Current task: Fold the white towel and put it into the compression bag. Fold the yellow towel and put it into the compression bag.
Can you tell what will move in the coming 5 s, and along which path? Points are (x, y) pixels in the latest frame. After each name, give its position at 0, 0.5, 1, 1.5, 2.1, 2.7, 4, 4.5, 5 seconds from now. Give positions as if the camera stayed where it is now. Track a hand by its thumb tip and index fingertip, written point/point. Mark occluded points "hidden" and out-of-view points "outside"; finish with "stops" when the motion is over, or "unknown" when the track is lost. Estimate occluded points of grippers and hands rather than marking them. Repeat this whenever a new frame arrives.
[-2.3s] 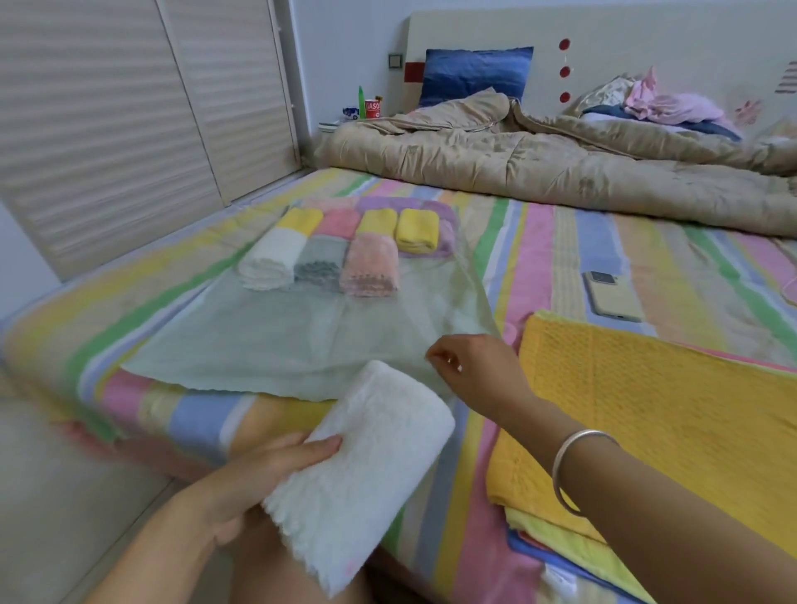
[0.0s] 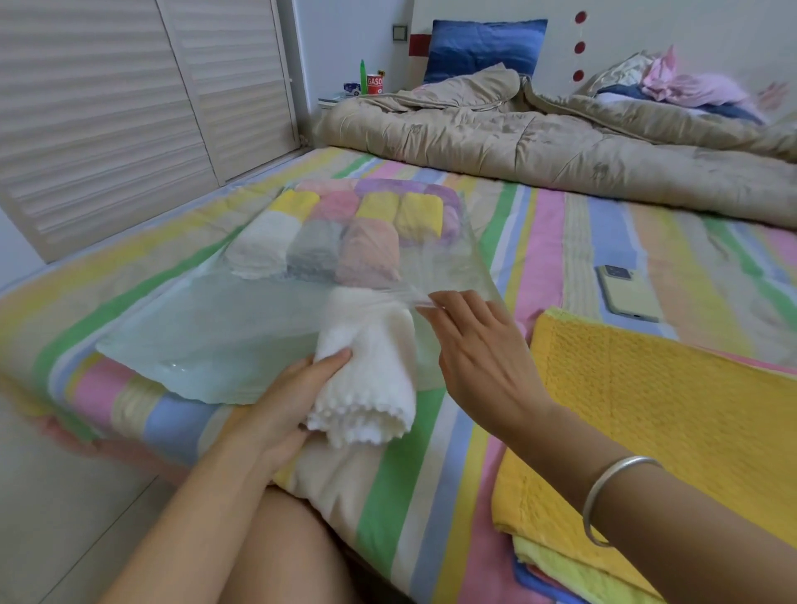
white towel: (365, 365) (403, 315) (428, 284) (437, 262) (427, 244) (429, 253) stops
golden yellow textured towel: (679, 430) (679, 430) (679, 430) (679, 430) (679, 430) (679, 430) (635, 437) (599, 430) (617, 456)
clear plastic compression bag: (311, 299) (341, 256) (355, 282) (379, 266) (380, 266) (458, 318) stops
right hand: (458, 339)/(429, 303) (489, 302)/(466, 315) (477, 285)/(489, 292) (484, 294)/(480, 297) (484, 303)/(480, 305) (581, 348)/(568, 348) outside outside outside

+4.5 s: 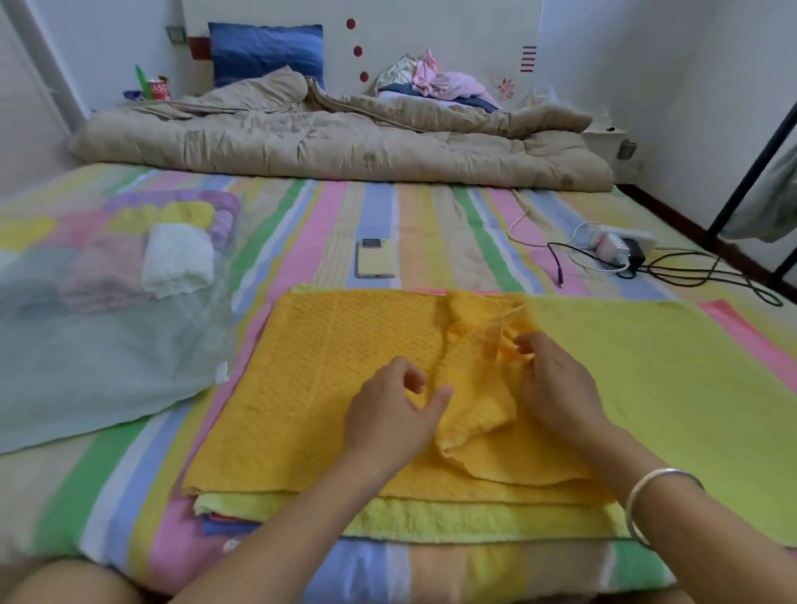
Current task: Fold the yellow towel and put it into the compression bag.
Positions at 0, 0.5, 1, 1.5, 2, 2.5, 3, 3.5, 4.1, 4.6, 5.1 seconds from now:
golden yellow textured towel: (398, 380) (402, 392) (407, 412) (407, 415) (397, 407) (401, 402) (372, 388) (372, 388) (375, 389) (342, 384) (331, 399)
left hand: (446, 382)/(421, 383) (438, 402)/(426, 409) (317, 384)/(309, 428) (315, 390)/(300, 412) (236, 392)/(214, 436) (232, 397)/(212, 418) (420, 450)/(404, 386) (502, 434)/(499, 425) (524, 440)/(500, 439) (298, 415)/(306, 415) (229, 440)/(239, 430)
right hand: (531, 369)/(515, 341) (471, 303)/(456, 297) (373, 297)/(372, 275) (350, 280)/(356, 279) (298, 279)/(304, 277) (287, 351)/(292, 320) (479, 432)/(473, 376) (504, 350)/(490, 345) (493, 298)/(474, 289) (355, 256)/(345, 254) (295, 279)/(292, 276)

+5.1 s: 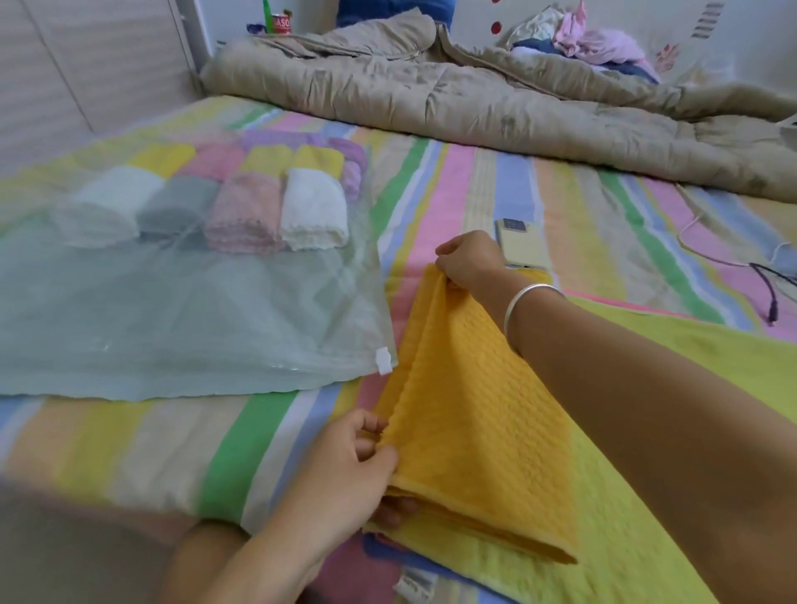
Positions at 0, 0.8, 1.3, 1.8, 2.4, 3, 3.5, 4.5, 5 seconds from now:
golden yellow textured towel: (486, 411) (486, 383) (507, 380) (534, 435) (530, 423) (540, 400) (523, 447) (365, 441) outside
left hand: (390, 442)/(400, 432) (519, 491)/(504, 415) (432, 478)/(466, 421) (473, 415)/(452, 457) (495, 525)/(522, 448) (484, 419)/(462, 412) (482, 366)/(436, 403) (396, 383)/(382, 383) outside/(28, 437)
right hand: (444, 256)/(437, 251) (572, 501)/(513, 430) (607, 482)/(545, 443) (618, 444)/(596, 456) (595, 439)/(583, 450) (631, 460)/(615, 429) (604, 433)/(602, 457) (420, 337)/(435, 305) (213, 383)/(198, 341)

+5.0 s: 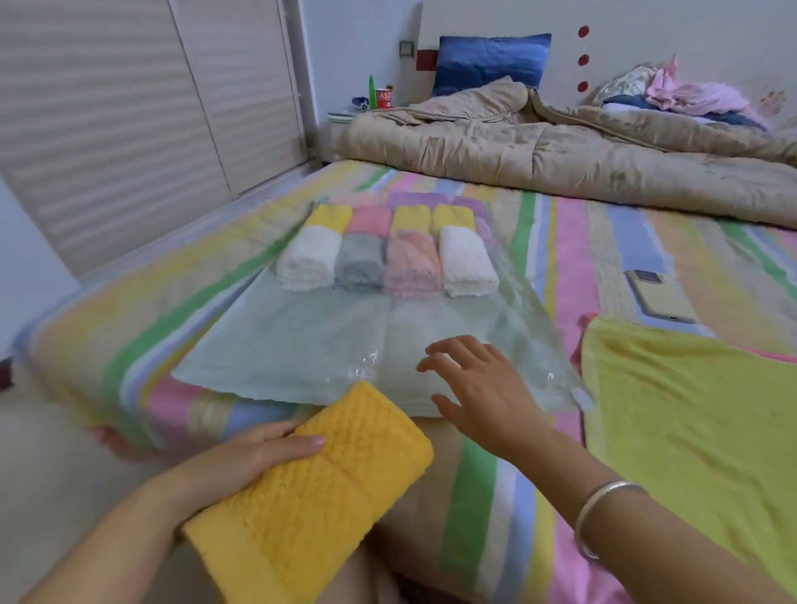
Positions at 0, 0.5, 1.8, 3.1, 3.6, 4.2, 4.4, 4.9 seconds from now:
golden yellow textured towel: (318, 492) (331, 343) (284, 311) hidden hidden hidden hidden hidden
light yellow terry towel: (697, 436) (697, 436) (697, 436) (697, 436) outside outside outside outside
clear plastic compression bag: (380, 311) (393, 311) (384, 312) (516, 334) stops
left hand: (329, 461)/(348, 436) (315, 316)/(332, 326) (293, 344)/(296, 329) outside outside (769, 495)/(792, 514) (780, 484)/(793, 503) (744, 421)/(780, 486)
right hand: (434, 406)/(426, 372) (422, 326)/(426, 331) (377, 373)/(363, 371) outside outside outside outside outside

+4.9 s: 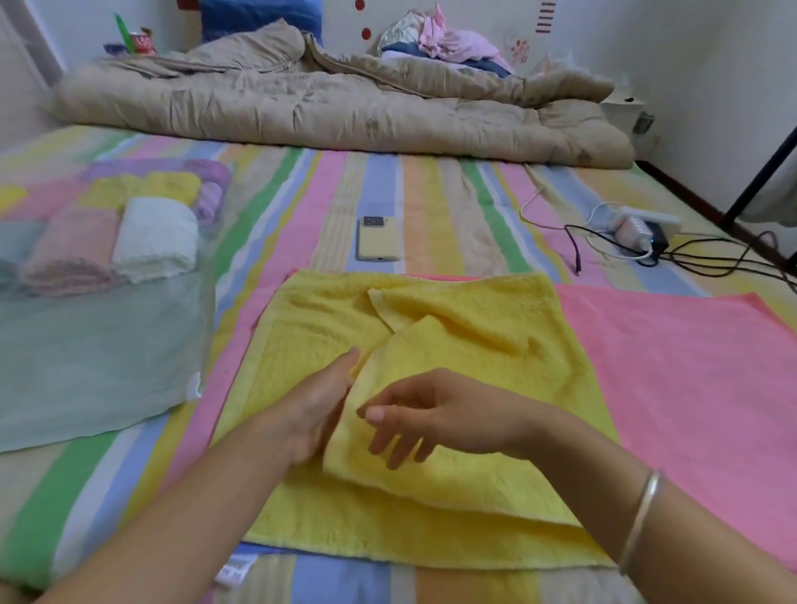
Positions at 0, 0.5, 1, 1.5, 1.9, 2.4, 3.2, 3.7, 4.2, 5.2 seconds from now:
light yellow terry towel: (430, 417) (415, 419) (406, 417) (368, 409) (382, 414) (382, 414) (380, 404) (371, 402) (313, 421) (294, 396)
left hand: (366, 350)/(399, 400) (382, 391)/(389, 406) (319, 403)/(317, 436) (227, 413)/(203, 456) (266, 439)/(255, 395) (379, 495)/(370, 412) (585, 471)/(521, 429) (474, 443)/(464, 462) (227, 440)/(239, 449) (333, 424)/(334, 370)
right hand: (366, 411)/(362, 423) (381, 293)/(383, 286) (361, 271)/(368, 267) (296, 261)/(312, 255) (346, 300)/(356, 265) (504, 513)/(500, 418) (505, 293)/(487, 288) (476, 257)/(459, 246) (306, 249)/(307, 245) (334, 309)/(344, 275)

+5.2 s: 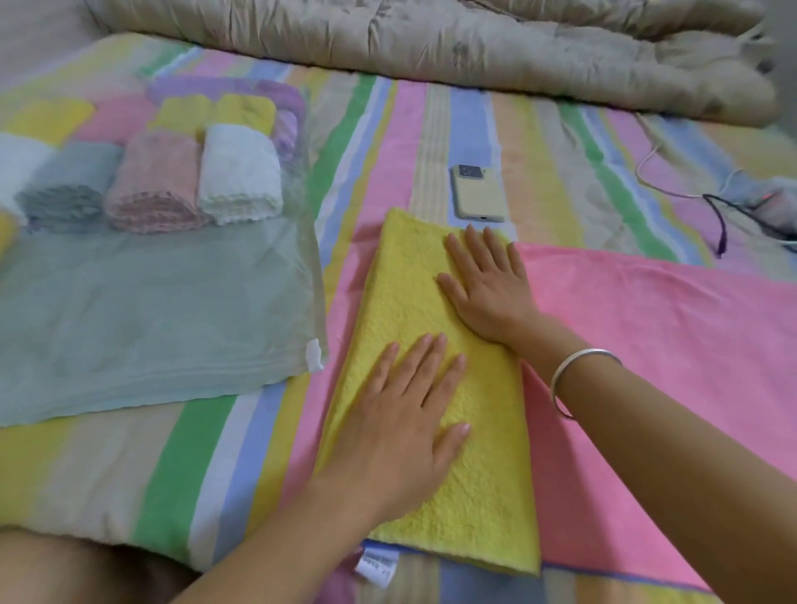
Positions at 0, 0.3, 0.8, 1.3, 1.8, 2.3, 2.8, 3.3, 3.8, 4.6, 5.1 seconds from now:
light yellow terry towel: (436, 386) (436, 386) (448, 377) (475, 435) (459, 391) (462, 385) (463, 367) (463, 397) (463, 384) (406, 447) outside
left hand: (467, 414)/(458, 349) (430, 396)/(457, 382) (476, 571)/(457, 446) (403, 461)/(415, 443) (398, 374)/(359, 413) (420, 493)/(454, 412) (411, 407)/(401, 365) (407, 321)/(372, 342) (417, 303)/(375, 294) (436, 391)/(394, 378) outside
right hand: (441, 274)/(452, 234) (523, 403)/(476, 360) (513, 479)/(482, 443) (571, 437)/(547, 437) (539, 394)/(524, 406) (526, 390)/(526, 394) (538, 458)/(517, 386) (537, 355)/(521, 366) (531, 347)/(542, 380) (477, 318)/(478, 305) (161, 385)/(148, 351)

